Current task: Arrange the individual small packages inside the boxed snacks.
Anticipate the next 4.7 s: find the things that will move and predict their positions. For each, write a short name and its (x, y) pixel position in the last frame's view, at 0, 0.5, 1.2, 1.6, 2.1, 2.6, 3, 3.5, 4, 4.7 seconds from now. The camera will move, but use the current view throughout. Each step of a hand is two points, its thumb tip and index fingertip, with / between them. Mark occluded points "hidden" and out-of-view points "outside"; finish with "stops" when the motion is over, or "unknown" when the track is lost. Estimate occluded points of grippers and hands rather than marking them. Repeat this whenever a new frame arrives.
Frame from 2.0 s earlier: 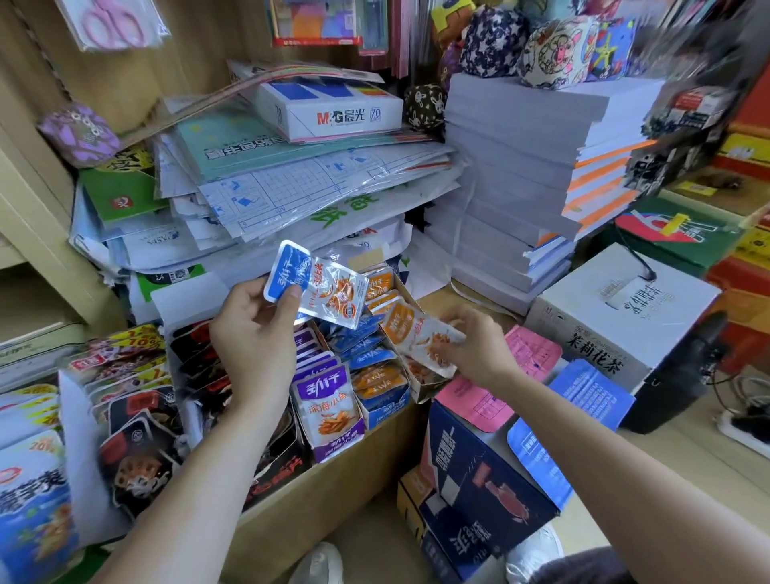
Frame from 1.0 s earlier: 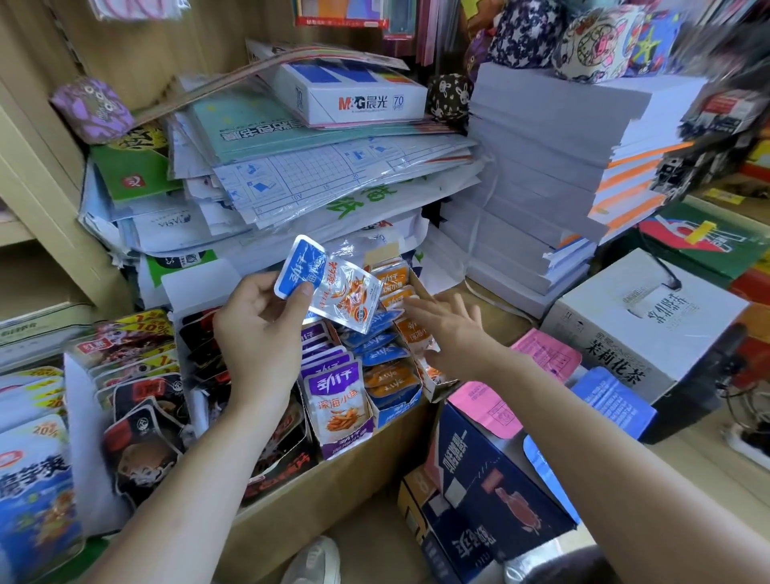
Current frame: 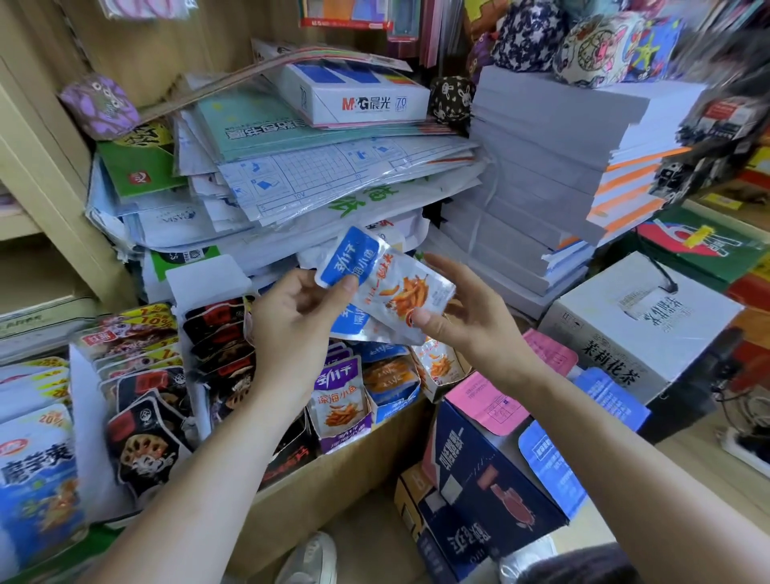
blue and white snack packets: (385, 287) (458, 297) (499, 312) (493, 322) (452, 353) (431, 369) (401, 367) (405, 394) (401, 368) (401, 368)
orange and silver snack packet: (390, 374) (390, 374) (390, 374) (382, 351) (370, 323) (368, 320) (365, 303) (368, 282) (395, 297) (462, 297)
left hand: (349, 280)/(341, 289) (410, 350)/(399, 312) (398, 400)/(378, 347) (370, 346)/(367, 339) (345, 310)/(345, 308) (339, 304)/(339, 302) (326, 291)/(326, 290) (328, 280)/(327, 283) (354, 288)/(356, 288) (428, 376)/(421, 328)
right hand: (412, 316)/(420, 265) (467, 309)/(464, 293) (500, 318)/(499, 311) (495, 326)/(494, 315) (461, 357)/(453, 349) (437, 366)/(441, 350) (411, 362)/(418, 346) (411, 386)/(414, 362) (423, 341)/(450, 299) (471, 305)/(470, 276)

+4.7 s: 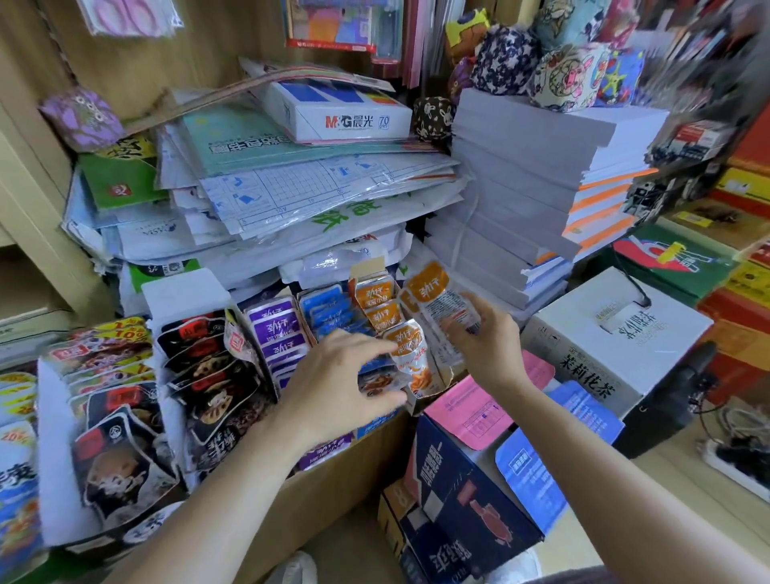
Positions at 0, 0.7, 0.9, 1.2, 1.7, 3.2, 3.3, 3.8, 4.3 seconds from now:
blue and white snack packets: (379, 378) (355, 354) (356, 353) (374, 387) (368, 389) (347, 352) (348, 352) (360, 377) (359, 376)
orange and silver snack packet: (442, 311) (423, 343) (430, 337) (426, 340) (406, 330) stops
left hand: (404, 390)/(399, 342) (349, 344)/(345, 330) (344, 343)/(340, 332) (392, 394)/(371, 389) (346, 357)/(356, 351) (319, 321)/(322, 323) (320, 322)/(322, 323) (337, 353)/(341, 324) (337, 362)/(339, 322)
right hand: (450, 318)/(449, 290) (418, 362)/(413, 313) (437, 348)/(431, 306) (425, 350)/(420, 318) (384, 403)/(376, 368) (363, 384)/(370, 381) (364, 385)/(372, 378) (392, 367)/(366, 317) (363, 403)/(357, 360)

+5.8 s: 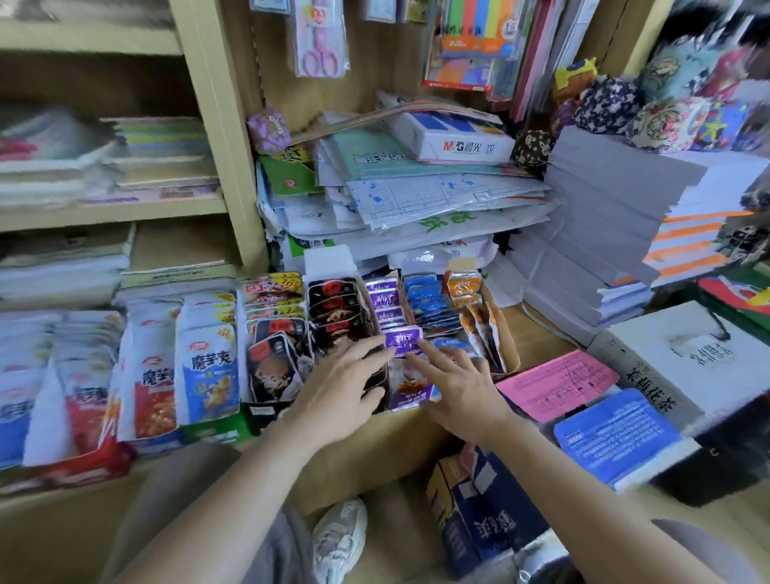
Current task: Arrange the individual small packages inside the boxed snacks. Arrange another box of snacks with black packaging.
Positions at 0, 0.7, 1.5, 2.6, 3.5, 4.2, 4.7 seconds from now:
brown steak-print snack packet: hidden hidden (411, 273) (358, 299) (363, 287) (372, 316) (364, 292)
black lotus root snack packet: (274, 367) (274, 367) (274, 367) (272, 373) (289, 361) (287, 360) (268, 387)
left hand: (384, 380)/(397, 340) (343, 462)/(351, 441) (323, 444)/(334, 419) (269, 384)/(279, 352) (296, 374)/(298, 314) (295, 374)/(295, 321) (265, 401)/(273, 373)
right hand: (420, 400)/(406, 350) (355, 326)/(372, 315) (440, 273)/(446, 284) (381, 284)/(375, 282) (389, 283)/(383, 275) (397, 298)/(392, 293) (392, 278)/(388, 278)

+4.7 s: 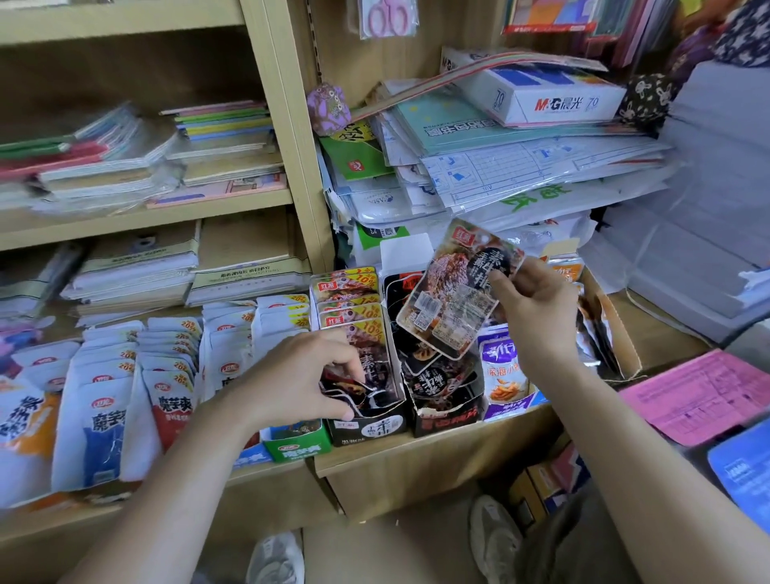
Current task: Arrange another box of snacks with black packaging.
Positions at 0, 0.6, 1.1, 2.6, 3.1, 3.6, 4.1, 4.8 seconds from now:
brown steak-print snack packet: (460, 289) (373, 282) (347, 332) hidden hidden hidden hidden hidden
red and white konjac snack packet: hidden (354, 380) (342, 384) (136, 420) (165, 423) stops
black lotus root snack packet: (355, 397) hidden hidden (336, 381) (339, 379) (347, 378) (381, 342) (493, 252)
pair of black lotus root snack packets: hidden hidden hidden hidden hidden hidden (344, 388) (388, 373)
left hand: (356, 416)/(363, 384) (348, 411)/(357, 399) (339, 395)/(350, 375) (54, 407)/(67, 383) (120, 418)/(123, 376) (345, 390)/(334, 314) (361, 388)/(337, 319) (408, 371)/(406, 350)
right hand: (495, 271)/(490, 273) (410, 277)/(401, 264) (378, 331)/(374, 321) (347, 376)/(342, 348) (349, 381)/(344, 344) (380, 376)/(363, 360) (423, 326)/(417, 316) (536, 271)/(531, 270)

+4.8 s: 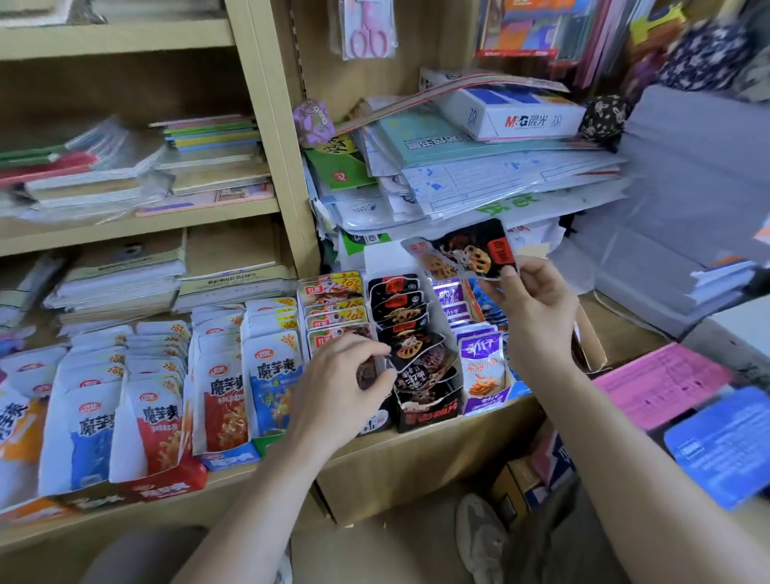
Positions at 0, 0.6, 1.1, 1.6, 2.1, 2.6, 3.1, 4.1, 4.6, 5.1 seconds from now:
black lotus root snack packet: (467, 253) (403, 296) (393, 271) stops
steak-print snack packet with yellow corner: hidden hidden hidden (490, 288) (475, 287) (351, 331) (352, 312) stops
pair of black lotus root snack packets: (373, 368) hidden hidden hidden (356, 387) (341, 401) (355, 383) (452, 292) (506, 295) (512, 298)
left hand: (392, 366)/(391, 347) (422, 363)/(408, 343) (415, 358)/(408, 319) (389, 332)/(401, 327) (364, 358)/(359, 343) (354, 415)/(351, 399) (349, 373)/(351, 370) (364, 363)/(362, 323) (435, 377)/(421, 333) (400, 309)/(398, 304)
right hand: (508, 271)/(503, 270) (450, 329)/(428, 303) (445, 370)/(445, 362) (537, 278)/(530, 289) (527, 279)/(527, 290) (407, 314)/(403, 287) (375, 387)/(375, 373) (454, 299)/(462, 312) (510, 295)/(515, 303) (520, 297)/(523, 298)

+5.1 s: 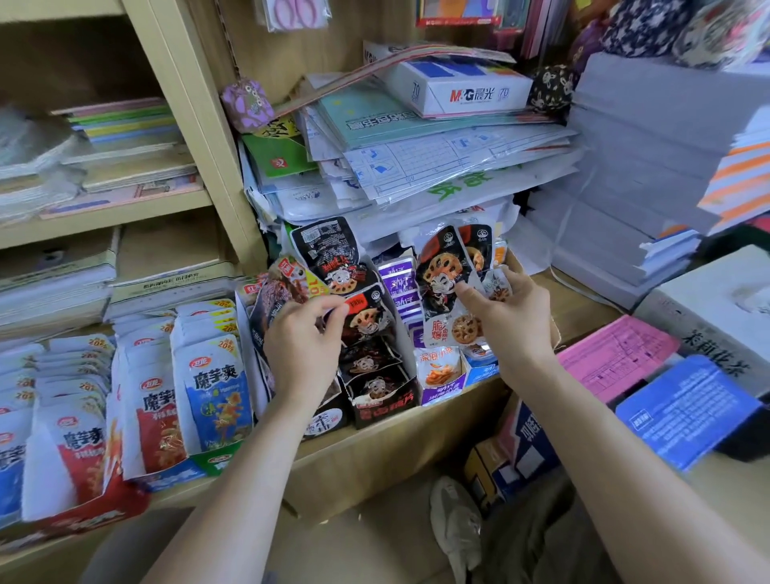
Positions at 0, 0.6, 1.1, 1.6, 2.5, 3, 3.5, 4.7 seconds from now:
steak-print snack packet with yellow corner: (285, 296) (285, 296) (285, 296) (285, 296) (285, 296) (285, 296) (285, 296) (298, 369)
pair of black lotus root snack packets: (456, 284) (450, 293) (435, 285) (443, 315) (449, 310) (435, 311) (388, 350) (363, 352)
left hand: (344, 304)/(342, 298) (381, 378)/(374, 336) (355, 328)/(368, 341) (392, 404)/(399, 342) (366, 341)/(384, 327) (360, 339)/(372, 310) (385, 375)/(367, 292) (310, 371)/(290, 312)
right hand: (464, 282)/(468, 283) (450, 290)/(459, 295) (438, 284)/(446, 294) (445, 318)/(451, 314) (451, 311)/(457, 302) (444, 311)/(456, 285) (395, 350)/(404, 315) (372, 389)/(361, 350)

